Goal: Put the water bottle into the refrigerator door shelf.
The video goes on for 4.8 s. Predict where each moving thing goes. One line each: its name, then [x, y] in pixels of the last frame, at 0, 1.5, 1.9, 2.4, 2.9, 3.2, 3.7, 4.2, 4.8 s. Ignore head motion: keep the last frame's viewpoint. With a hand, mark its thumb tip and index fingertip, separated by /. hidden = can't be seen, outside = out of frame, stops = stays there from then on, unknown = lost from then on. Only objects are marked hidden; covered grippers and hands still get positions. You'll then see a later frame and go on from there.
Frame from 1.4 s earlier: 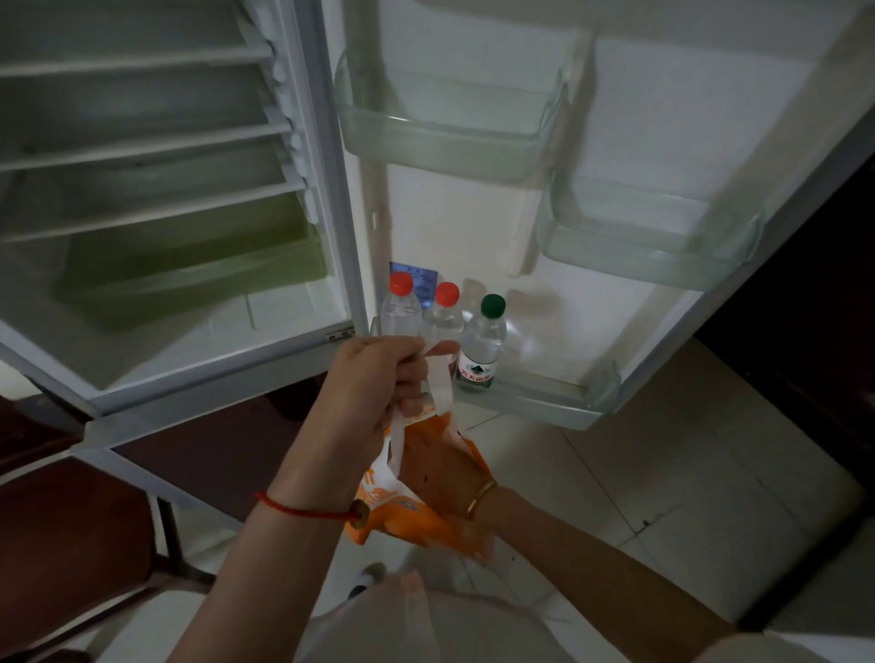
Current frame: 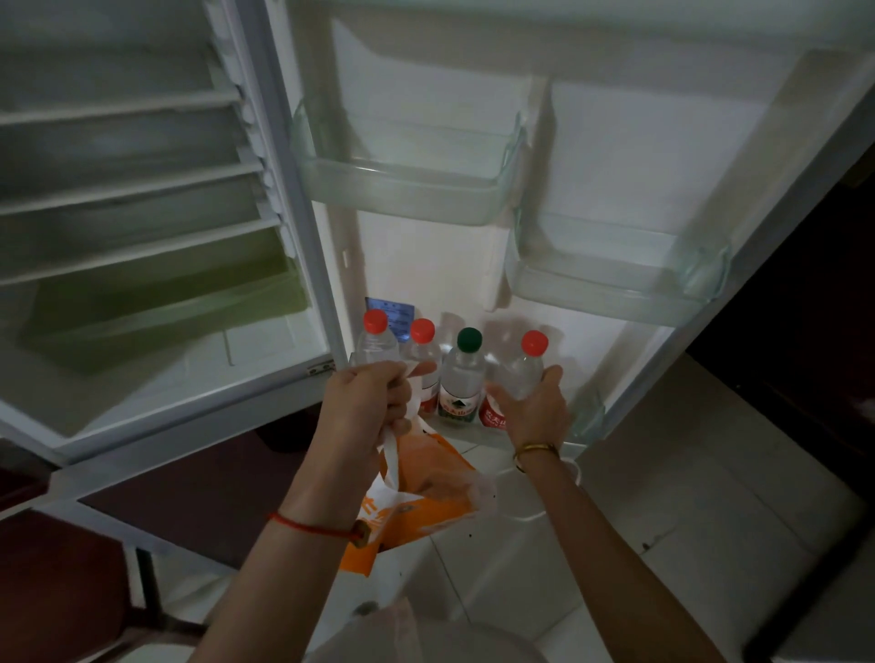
orange and white tote bag: [410, 495] [399, 561] [423, 537] [446, 543] [468, 532] [479, 535] [456, 524] [394, 548] [131, 584]
white-capped water bottle: hidden hidden [470, 504] [527, 473] [582, 400] [567, 399] [556, 396] stops
left hand: [400, 368]/[431, 369] [388, 400]/[420, 408] [352, 405]/[382, 409] [432, 408]/[460, 420] [452, 391]/[482, 398] [447, 388]/[471, 403] [434, 396]/[461, 411] [342, 432]/[365, 432] [62, 477]/[78, 497]
right hand: [483, 380]/[532, 380] [464, 518]/[471, 535] [470, 502]/[492, 501] [550, 450]/[583, 447] [610, 376]/[647, 384] [579, 369]/[613, 377] [557, 357]/[595, 362] [472, 417]/[479, 430] [250, 450]/[258, 459]

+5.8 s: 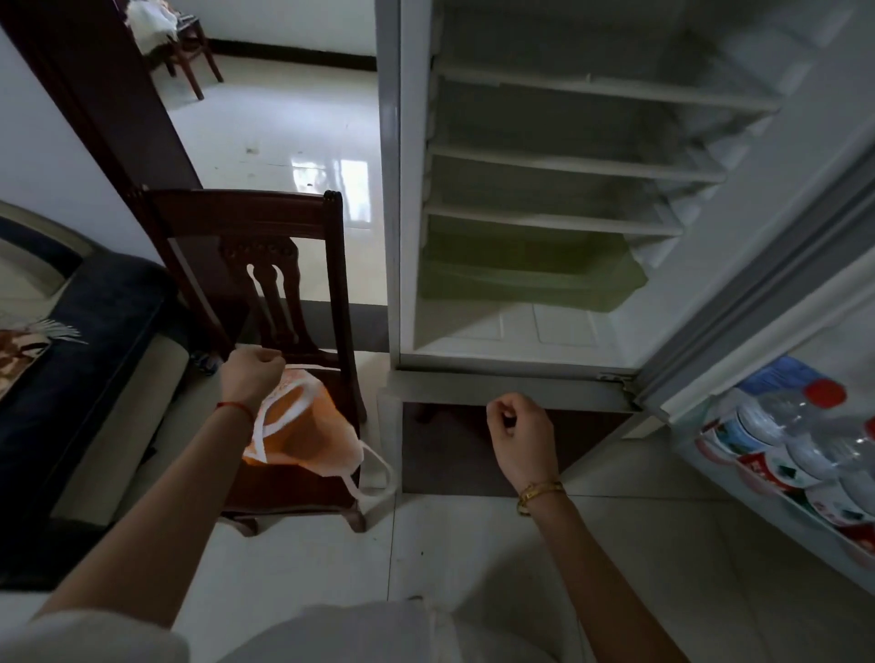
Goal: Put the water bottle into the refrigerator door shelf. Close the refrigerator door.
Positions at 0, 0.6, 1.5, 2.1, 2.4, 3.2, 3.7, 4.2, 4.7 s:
orange and white tote bag: [304, 431] [331, 428] stops
upper refrigerator door: [813, 342] [813, 342] [813, 342] [813, 342] [813, 342] [813, 342] outside outside hidden
left hand: [278, 361]/[280, 359] [391, 365]/[394, 343] [774, 564]/[786, 520] outside outside outside outside outside unknown
right hand: [491, 406]/[492, 411] [526, 409]/[531, 397] outside outside outside outside outside outside outside

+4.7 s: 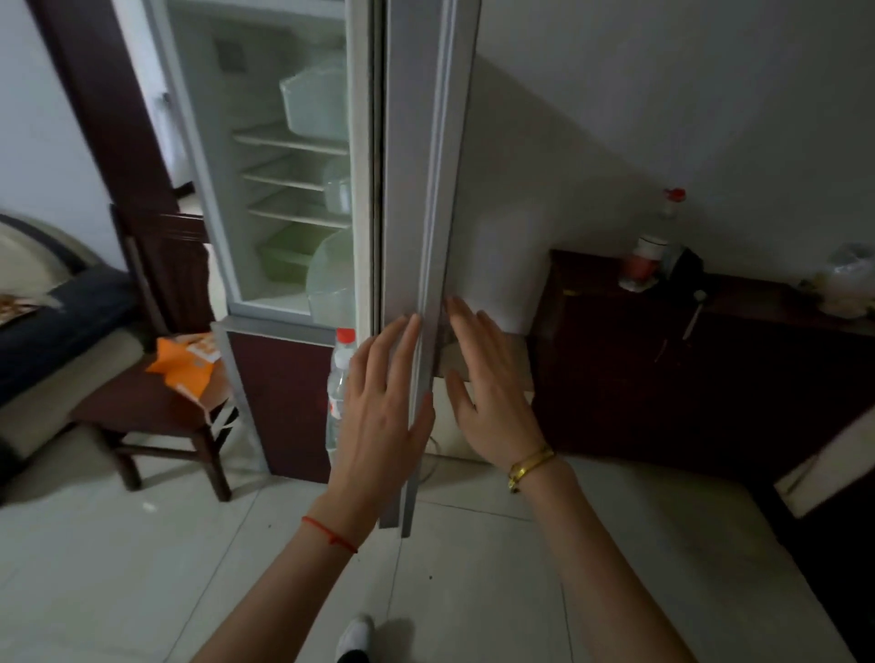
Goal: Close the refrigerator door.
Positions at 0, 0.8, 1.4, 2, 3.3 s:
upper refrigerator door: [403, 205] [288, 174] [273, 163] [287, 146] [323, 138]
left hand: [429, 392]/[408, 321] [177, 323]/[122, 254] [98, 276]/[33, 191] [118, 228]/[58, 153] [180, 196]/[148, 135]
right hand: [448, 369]/[454, 302] [218, 308]/[215, 255] [123, 245]/[118, 194] [137, 213]/[137, 173] [188, 191]/[191, 158]

